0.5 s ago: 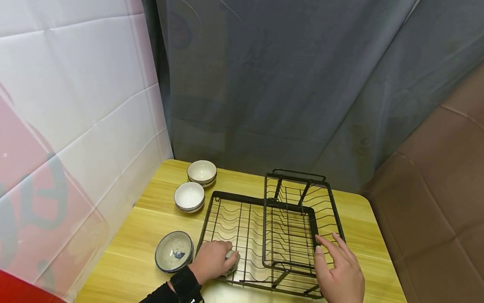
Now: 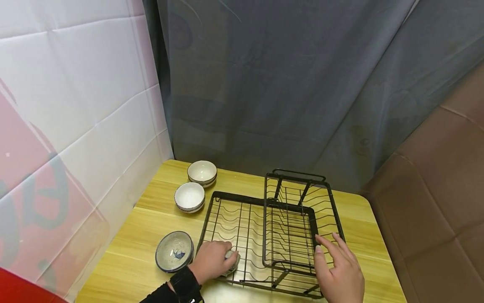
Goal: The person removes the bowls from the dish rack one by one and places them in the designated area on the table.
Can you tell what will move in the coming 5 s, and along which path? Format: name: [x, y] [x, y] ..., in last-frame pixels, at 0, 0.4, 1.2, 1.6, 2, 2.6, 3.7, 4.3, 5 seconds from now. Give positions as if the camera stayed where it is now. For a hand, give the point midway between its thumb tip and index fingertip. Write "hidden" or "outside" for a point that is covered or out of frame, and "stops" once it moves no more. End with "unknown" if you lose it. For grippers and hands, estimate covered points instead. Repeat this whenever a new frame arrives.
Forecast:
gray ceramic bowl with blue pattern: [228, 263] [228, 262] [228, 263] [228, 262] [228, 263] [227, 264] [234, 255] [226, 251] [209, 246]
left hand: [236, 256] [236, 256] [235, 254] [234, 253] [235, 255] [236, 250] [239, 241] [231, 239] [212, 243]

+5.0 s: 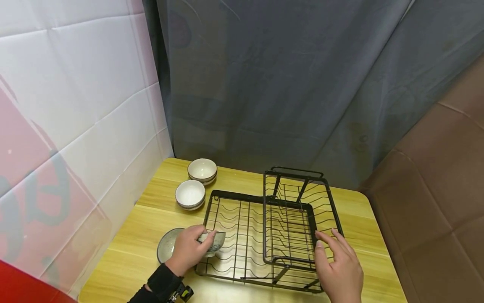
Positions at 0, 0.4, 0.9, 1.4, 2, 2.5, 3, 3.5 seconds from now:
gray ceramic bowl with blue pattern: [209, 242] [196, 241] [188, 241] [183, 243] [180, 243] [179, 244] stops
left hand: [212, 239] [199, 238] [192, 239] [186, 242] [184, 247] [185, 252] [188, 258] unknown

